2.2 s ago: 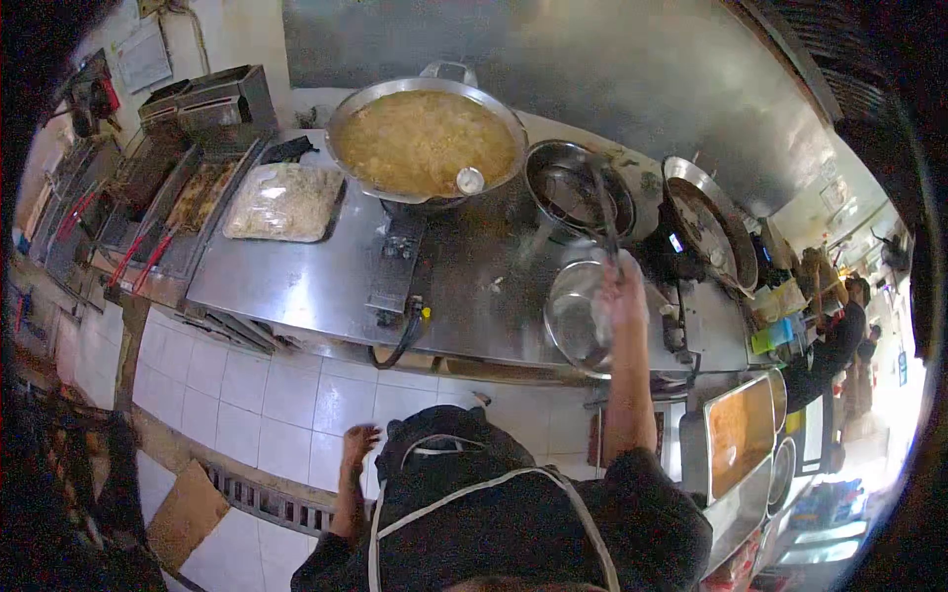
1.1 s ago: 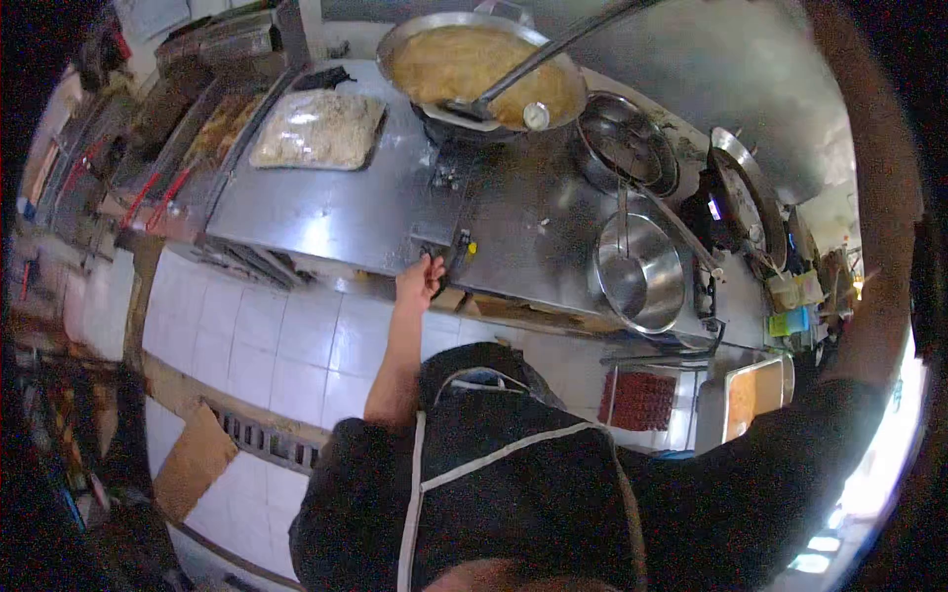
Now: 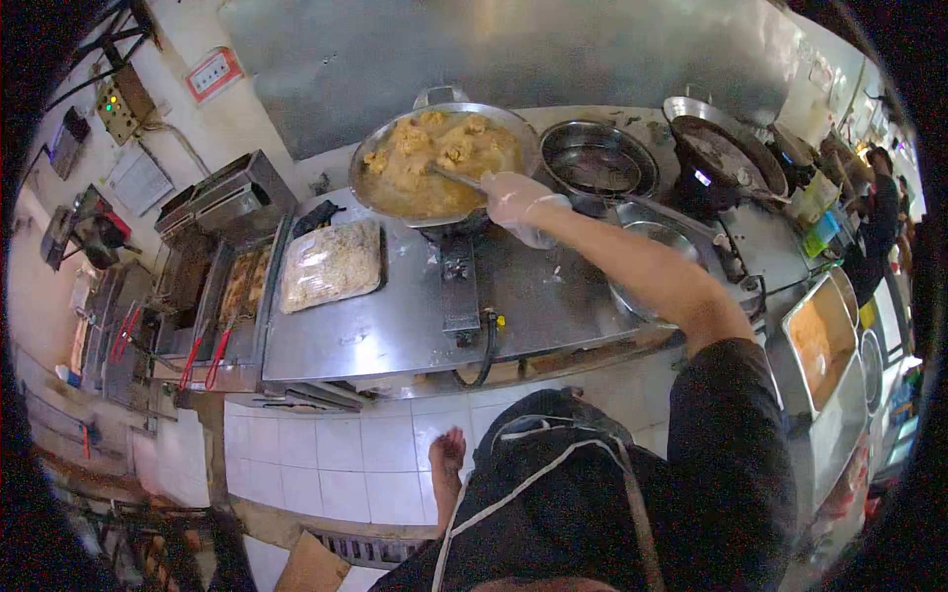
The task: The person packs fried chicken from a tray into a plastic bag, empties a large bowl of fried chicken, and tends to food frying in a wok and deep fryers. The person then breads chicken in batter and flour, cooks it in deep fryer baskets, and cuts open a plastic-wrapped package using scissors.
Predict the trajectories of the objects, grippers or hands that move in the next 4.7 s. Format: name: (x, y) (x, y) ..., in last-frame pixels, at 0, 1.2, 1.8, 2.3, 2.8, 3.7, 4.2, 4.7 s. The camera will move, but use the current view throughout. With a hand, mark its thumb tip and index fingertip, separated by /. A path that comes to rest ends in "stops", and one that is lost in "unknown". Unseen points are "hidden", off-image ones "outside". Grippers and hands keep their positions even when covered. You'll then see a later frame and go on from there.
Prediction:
long metal tongs: (464, 181) (543, 91) (525, 161) (540, 171) (541, 135) (369, 172) (395, 184) (416, 194)
left hand: (440, 436)/(449, 429) (468, 509)/(474, 507) (459, 494)/(465, 492) (460, 496)/(463, 495) (485, 531)/(491, 527) (408, 527)/(414, 521) (372, 494)/(377, 492) (366, 491)/(371, 491)
right hand: (497, 200)/(498, 197) (571, 45)/(560, 43) (577, 167)/(555, 158) (602, 190)/(582, 171) (649, 114)/(628, 109) (388, 87)/(406, 96) (348, 244)/(354, 238) (466, 213)/(459, 196)

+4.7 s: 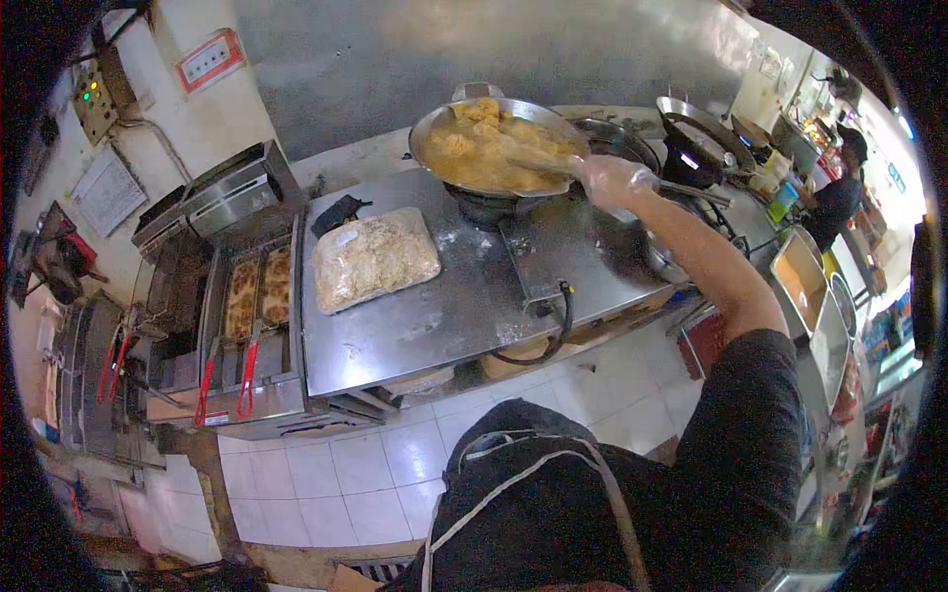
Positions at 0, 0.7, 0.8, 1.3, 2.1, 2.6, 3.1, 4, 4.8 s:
long metal tongs: (542, 164) (598, 134) (595, 123) (583, 79) (596, 88) (573, 134) (594, 133) (619, 150) (468, 103)
left hand: (444, 497)/(447, 496) (453, 495)/(443, 496) (456, 499)/(449, 502) (523, 508)/(526, 504) (522, 482)/(530, 479) (551, 489)/(559, 484) (531, 492)/(538, 490) (489, 535)/(498, 531) (300, 488)/(306, 479)
right hand: (598, 180)/(582, 167) (671, 128)/(639, 112) (669, 110)/(640, 96) (621, 48)/(604, 43) (637, 59)/(623, 54) (617, 132)/(614, 120) (680, 144)/(675, 138) (690, 167)/(695, 173) (538, 153)/(526, 157)

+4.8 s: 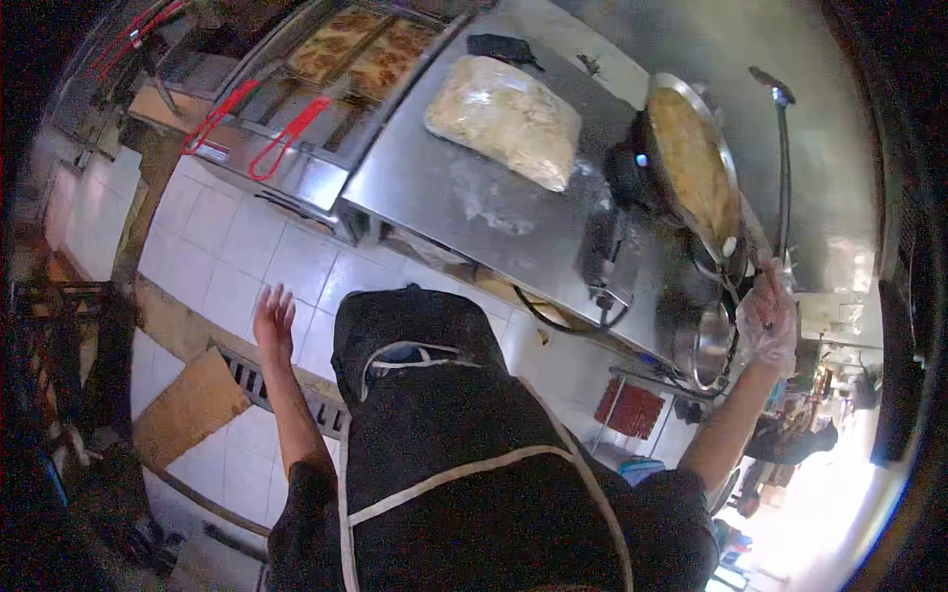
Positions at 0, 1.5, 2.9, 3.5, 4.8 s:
long metal tongs: (784, 185) (314, 1) outside outside outside
left hand: (263, 298)/(273, 287) (281, 134)/(284, 151) (268, 130)/(269, 156) (222, 92)/(226, 108) (223, 99)/(222, 112)
right hand: (779, 275)/(768, 261) outside outside outside outside

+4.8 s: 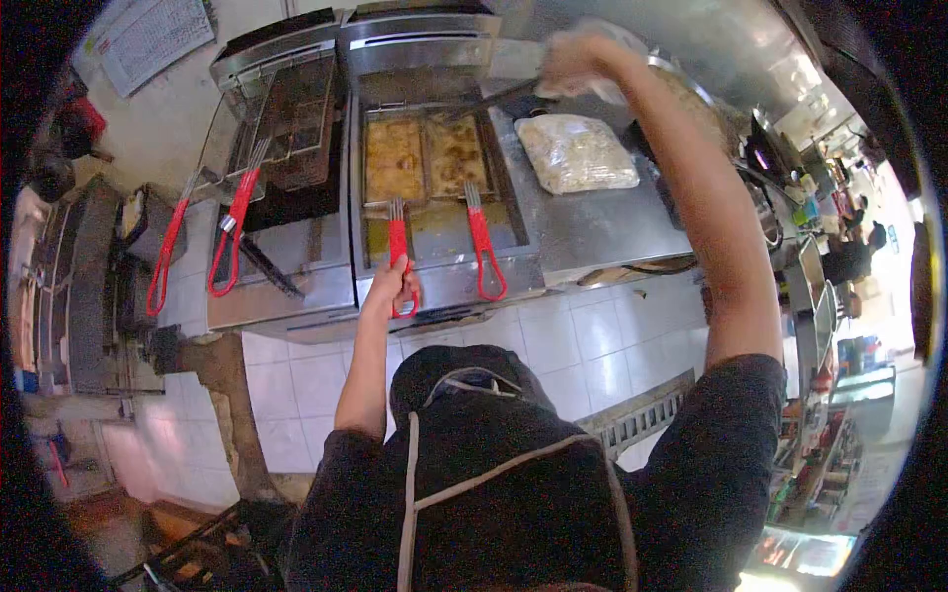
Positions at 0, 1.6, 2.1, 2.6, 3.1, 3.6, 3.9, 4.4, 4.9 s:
long metal tongs: (493, 99) (576, 273) (738, 231) (775, 169) (790, 181) (764, 156) (764, 165) (769, 171) (778, 160)
round mesh skimmer with long metal handle: hidden hidden (751, 170) (751, 170) (751, 170) (751, 170) (751, 170) (744, 177) (770, 180)
left hand: (403, 252)/(412, 263) (488, 342)/(474, 346) (474, 397)/(468, 392) (528, 368)/(530, 364) (563, 323)/(557, 320) (617, 338)/(607, 338) (626, 341)/(617, 338) (766, 193)/(757, 197) (775, 161)/(777, 167)
right hand: (547, 87)/(558, 85) (597, 307)/(574, 314) (735, 287)/(717, 289) (782, 224)/(772, 220) (785, 206)/(783, 204) (767, 168)/(764, 171) (768, 191)/(763, 192) (763, 200)/(763, 200) (797, 204)/(794, 204)

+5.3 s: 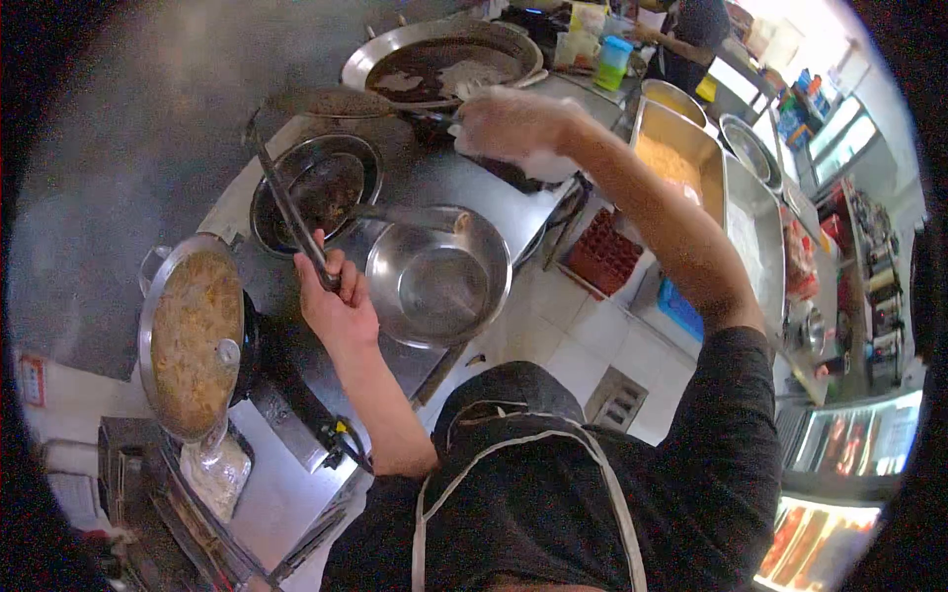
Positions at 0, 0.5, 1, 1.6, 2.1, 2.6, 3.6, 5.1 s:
long metal tongs: (289, 204) (376, 216) (361, 223) (354, 225) (356, 219) (352, 234) (347, 291) (360, 293)
round mesh skimmer with long metal handle: (388, 107) (481, 18) (542, 16) (532, 35) (483, 70) (456, 73) (365, 144) (474, 60)
left hand: (297, 257)/(320, 233) (371, 262)/(388, 252) (366, 254)/(379, 255) (373, 254)/(383, 257) (367, 263)/(380, 261) (363, 290)/(378, 283) (379, 355)/(388, 333) (382, 341)/(394, 322)
right hand: (492, 153)/(481, 142) (558, 29)/(570, 35) (597, 24)/(607, 32) (594, 64)/(581, 51) (524, 63)/(538, 62) (513, 72)/(527, 74) (458, 169)/(455, 166) (513, 59)/(519, 60)

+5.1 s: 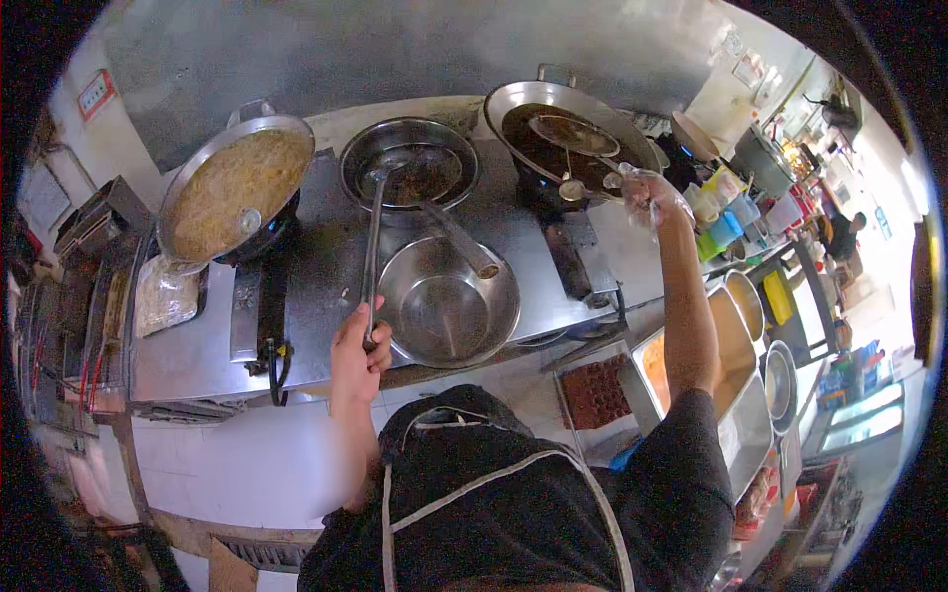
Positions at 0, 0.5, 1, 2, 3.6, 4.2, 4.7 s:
long metal tongs: (373, 258) (342, 260) (343, 257) (399, 200) hidden hidden hidden
round mesh skimmer with long metal handle: (604, 157) (559, 110) (453, 210) hidden hidden hidden hidden
plastic-wrapped tray of food: (167, 295) (167, 295) (167, 295) (167, 295) (153, 298) (136, 330) (140, 326)
left hand: (362, 307)/(382, 302) (354, 294)/(367, 292) (354, 310)/(370, 308) (350, 336)/(355, 336) (285, 589)/outside (140, 454)/(144, 456) (143, 374)/(136, 358)
right hand: (630, 175)/(634, 179) (579, 184)/(569, 172) (474, 220)/(470, 222) (526, 279)/(521, 275) (201, 310)/(201, 305) (158, 436)/(161, 433) (241, 534)/(245, 532)

